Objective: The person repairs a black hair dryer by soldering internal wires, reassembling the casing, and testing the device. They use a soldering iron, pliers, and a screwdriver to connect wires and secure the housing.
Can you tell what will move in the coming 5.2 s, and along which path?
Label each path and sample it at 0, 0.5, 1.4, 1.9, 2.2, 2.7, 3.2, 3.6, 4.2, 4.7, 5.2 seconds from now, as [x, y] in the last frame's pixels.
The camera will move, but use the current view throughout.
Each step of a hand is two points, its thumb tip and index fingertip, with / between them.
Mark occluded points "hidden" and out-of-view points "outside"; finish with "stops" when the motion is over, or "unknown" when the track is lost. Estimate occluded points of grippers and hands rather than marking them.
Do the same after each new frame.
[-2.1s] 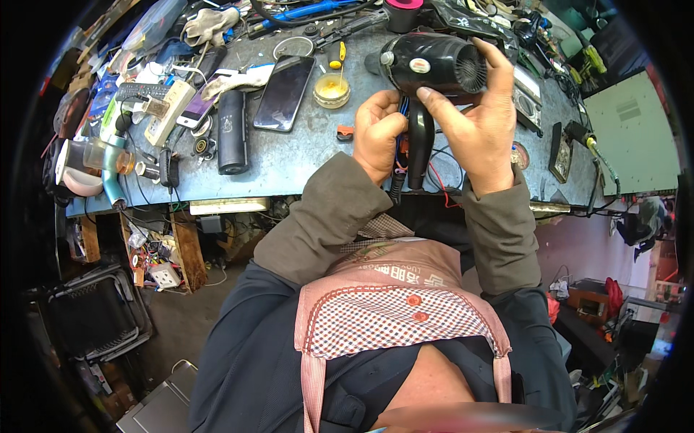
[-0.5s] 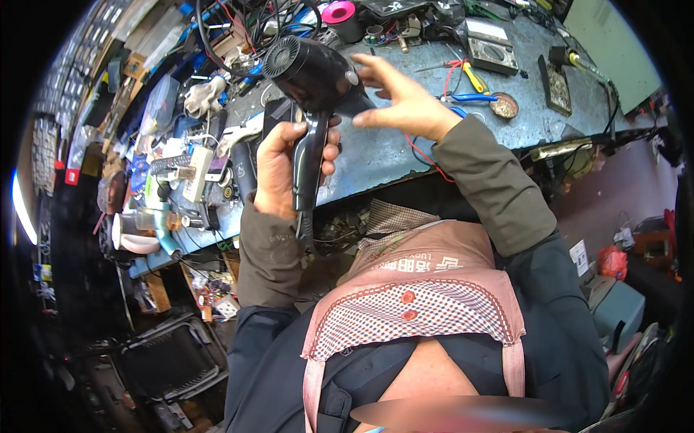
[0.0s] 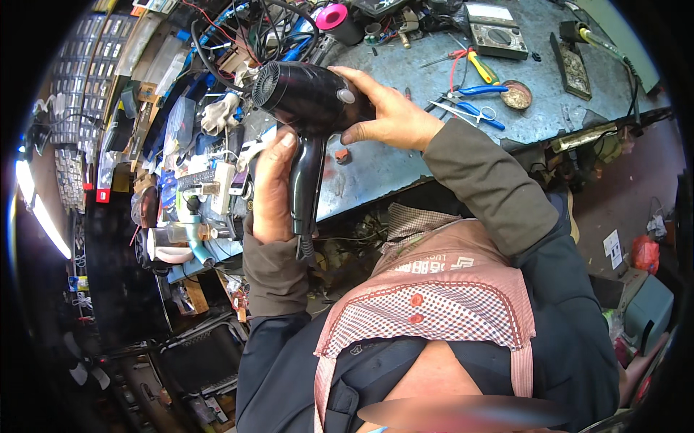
black hair dryer: [310, 106] [309, 98] [370, 71] [416, 71] [411, 69] [411, 67] [409, 69] [370, 118] [308, 98] [294, 108] [293, 115]
left hand: [290, 139]/[306, 124] [322, 106]/[312, 81] [381, 115]/[356, 45] [428, 110]/[384, 43] [424, 107]/[384, 43] [423, 102]/[382, 37] [421, 103]/[386, 38] [357, 91]/[309, 21] [292, 98]/[287, 56] [276, 114]/[271, 78] [282, 111]/[272, 91]
right hand: [345, 143]/[329, 73] [347, 135]/[331, 70] [354, 51]/[332, 13] [406, 55]/[391, 21] [395, 56]/[381, 22] [389, 53]/[374, 25] [388, 55]/[370, 23] [264, 77]/[283, 19] [333, 123]/[325, 65] [321, 140]/[315, 69] [323, 148]/[299, 79]

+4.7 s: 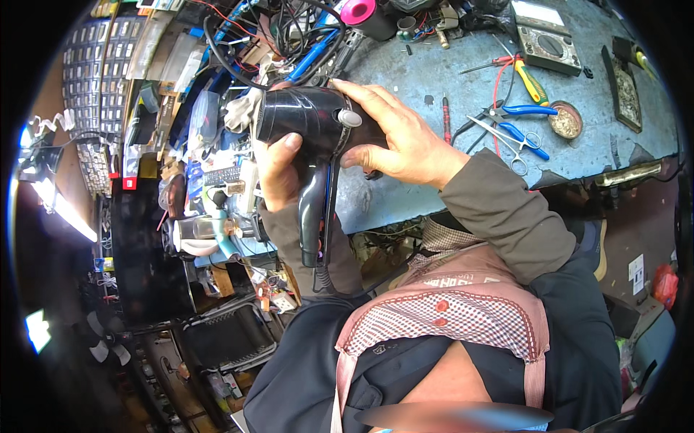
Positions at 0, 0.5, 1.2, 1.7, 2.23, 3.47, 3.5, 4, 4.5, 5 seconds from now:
black hair dryer: [314, 124] [313, 133] [300, 134] [295, 139] [300, 139] [365, 101] [365, 100] [414, 67] [438, 54] [415, 51]
left hand: [292, 136]/[289, 86] [299, 132]/[289, 102] [332, 153]/[258, 103] [336, 165]/[256, 109] [334, 164]/[270, 113] [354, 101]/[305, 44] [355, 93]/[313, 39] [422, 129]/[383, 15] [468, 98]/[401, 18] [453, 95]/[387, 22]
right hand: [345, 161]/[337, 78] [347, 168]/[318, 92] [335, 166]/[311, 95] [332, 145]/[304, 104] [332, 150]/[308, 104] [384, 64]/[348, 71] [388, 60]/[352, 68] [414, 13]/outside [459, 82]/outside [406, 71]/outside

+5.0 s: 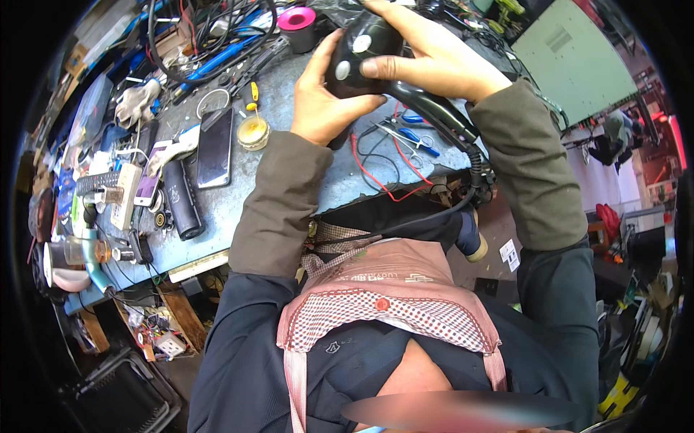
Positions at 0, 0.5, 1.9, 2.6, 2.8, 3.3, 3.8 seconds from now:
black hair dryer: [367, 60] [379, 78] [266, 188] [312, 180] [326, 190] [340, 185] [346, 165]
left hand: [382, 101]/[345, 34] [387, 112]/[346, 38] [330, 226]/[324, 231] [324, 264]/[321, 230] [335, 278]/[329, 236] [353, 277]/[343, 248] [354, 268]/[351, 258]
right hand: [368, 70]/[372, 2] [468, 133]/[437, 168] [334, 259]/[340, 237] [320, 219]/[305, 230] [325, 226]/[310, 239] [330, 228]/[316, 229] [340, 213]/[336, 226]

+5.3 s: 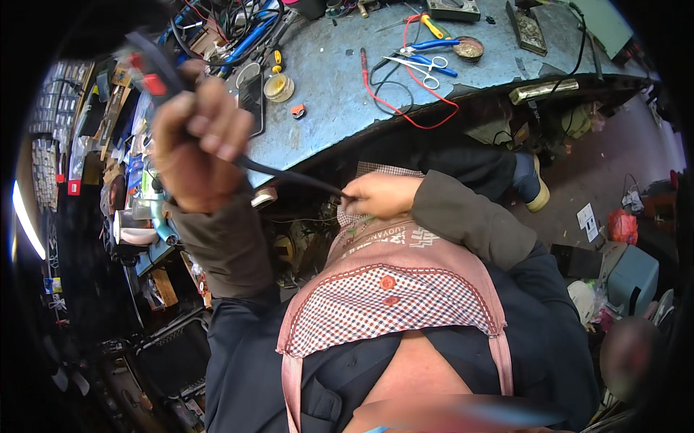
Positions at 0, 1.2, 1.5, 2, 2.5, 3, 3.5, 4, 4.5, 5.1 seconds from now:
black hair dryer: [128, 41] hidden hidden [100, 33] [179, 18] [305, 38] [281, 26] [272, 32] [296, 22] [288, 26]
right hand: [350, 213]/[346, 207] [321, 179]/[315, 189] [475, 107]/[428, 153] [388, 209]/[388, 201] [502, 168]/[498, 144] [582, 128]/[580, 129] [609, 92]/[607, 89] [561, 106]/[561, 100] [564, 106]/[570, 104] [551, 96]/[559, 97]

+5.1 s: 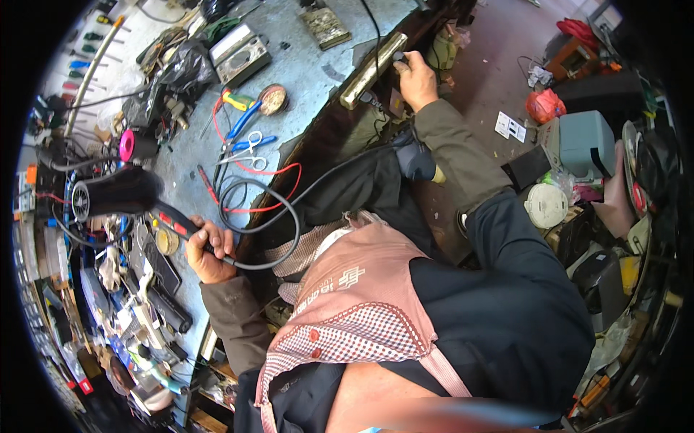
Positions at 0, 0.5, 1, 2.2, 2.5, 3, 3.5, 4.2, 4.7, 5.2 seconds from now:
black hair dryer: [136, 193] [142, 180] [149, 173] [169, 178] [162, 172] [150, 180] [147, 179] [154, 167] stops
left hand: [199, 231]/[198, 218] [215, 222]/[211, 211] [226, 225]/[219, 219] [222, 213]/[224, 207] stops
right hand: [395, 62]/[404, 56] [204, 182]/[199, 168] [179, 202]/[176, 191] [187, 216]/[173, 195] [191, 213]/[176, 195] [188, 214]/[174, 196] [181, 211]/[174, 197] [181, 202]/[178, 198] [180, 200]/[179, 196] [183, 211]/[177, 197]

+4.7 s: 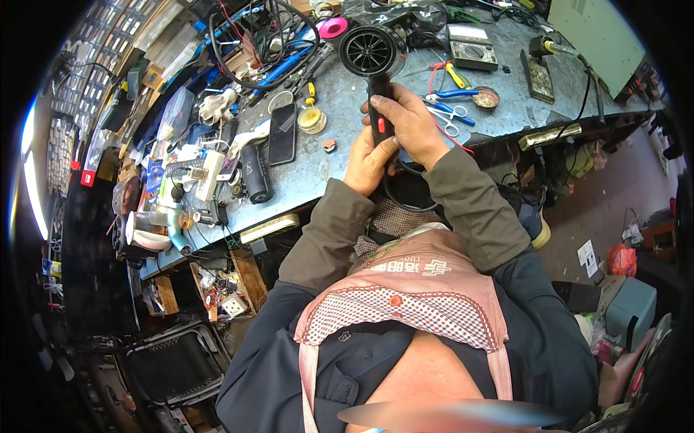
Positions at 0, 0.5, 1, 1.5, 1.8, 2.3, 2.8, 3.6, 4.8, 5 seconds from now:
right hand: [375, 99]/[368, 97] [372, 108]/[367, 96] [373, 108]/[368, 95] [375, 106]/[367, 94] [379, 106]/[368, 94] [374, 116]/[367, 96] [375, 124]/[365, 96] [376, 112]/[370, 93] [379, 98]/[369, 97] [383, 105]/[372, 95]

